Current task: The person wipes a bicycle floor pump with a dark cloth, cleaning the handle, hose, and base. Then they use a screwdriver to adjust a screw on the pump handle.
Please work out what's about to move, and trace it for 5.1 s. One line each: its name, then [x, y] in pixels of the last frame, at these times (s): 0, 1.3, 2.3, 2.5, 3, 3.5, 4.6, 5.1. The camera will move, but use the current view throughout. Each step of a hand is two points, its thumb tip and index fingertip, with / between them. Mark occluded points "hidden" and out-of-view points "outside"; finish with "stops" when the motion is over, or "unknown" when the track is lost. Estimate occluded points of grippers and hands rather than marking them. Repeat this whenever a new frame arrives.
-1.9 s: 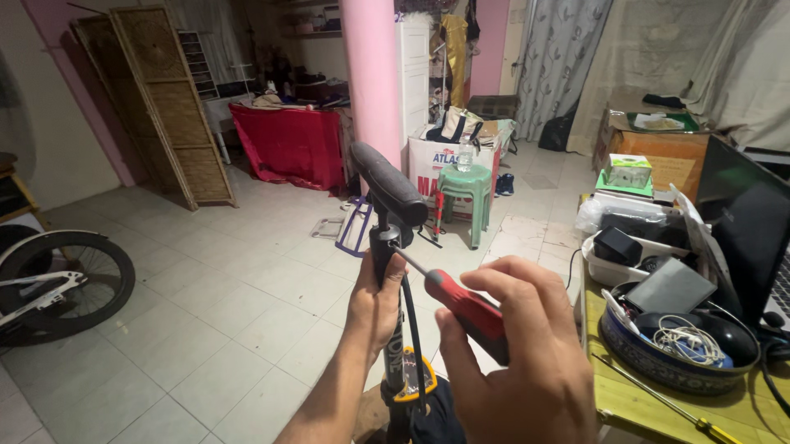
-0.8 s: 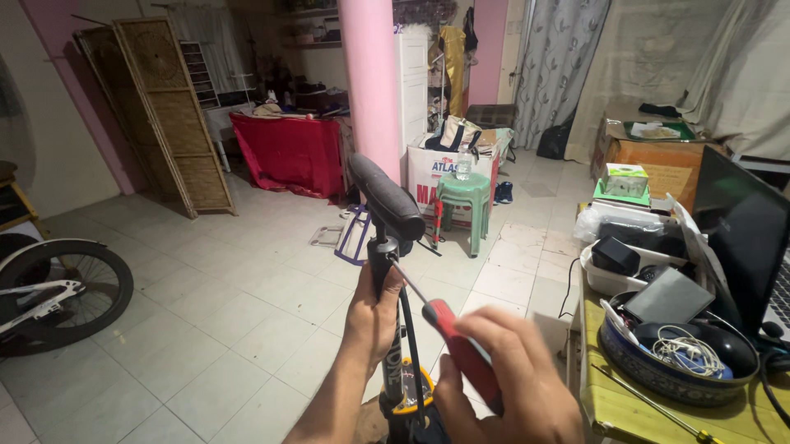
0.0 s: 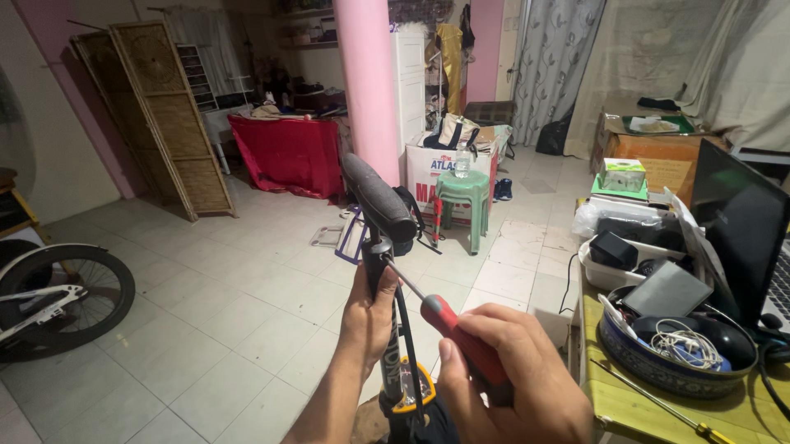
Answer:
red and gray screwdriver: [449, 323] [443, 317] [441, 319] [445, 309] [448, 317] [442, 311] [457, 309] [460, 311]
right hand: [448, 342]/[465, 318] [444, 332]/[468, 316] [431, 338]/[460, 302] [454, 319]/[487, 288] [443, 336]/[470, 301] [458, 321]/[485, 295] [457, 330]/[474, 292] [466, 326]/[482, 287]

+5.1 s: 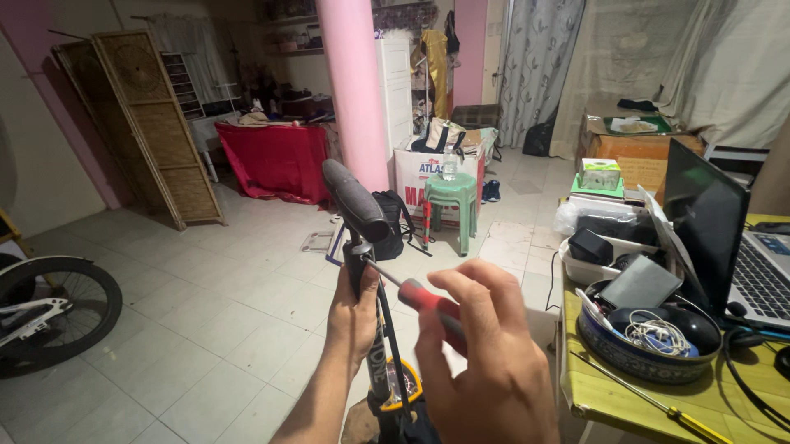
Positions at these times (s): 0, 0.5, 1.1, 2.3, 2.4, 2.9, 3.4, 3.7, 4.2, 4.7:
red and gray screwdriver: [421, 300] [420, 294] [423, 293] [428, 290] [428, 288] [427, 282] [431, 290] [431, 290] [436, 295] [437, 297]
left hand: [374, 267]/[375, 270] [373, 269]/[373, 264] [390, 287]/[373, 270] [383, 282]/[365, 267] [380, 278]/[367, 263] [381, 268]/[352, 234] stops
right hand: [426, 313]/[439, 277] [418, 313]/[448, 285] [433, 302]/[452, 289] [438, 298]/[447, 290] [438, 299]/[447, 289] [444, 291]/[467, 269] [436, 306]/[452, 263] [445, 303]/[463, 267] [443, 312]/[461, 272] [447, 304]/[466, 283]

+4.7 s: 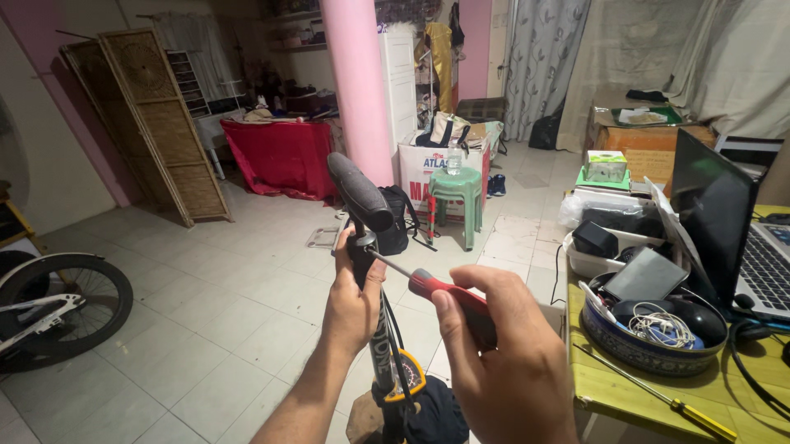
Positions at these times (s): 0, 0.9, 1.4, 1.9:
red and gray screwdriver: [432, 289] [442, 298] [466, 302] [466, 306]
left hand: [380, 261]/[348, 224] [378, 262]/[349, 226] [379, 259]/[347, 222] [379, 252]/[360, 250]
right hand: [443, 296]/[462, 274] [461, 306]/[470, 297] [493, 314]/[500, 303] [491, 312]/[497, 303]

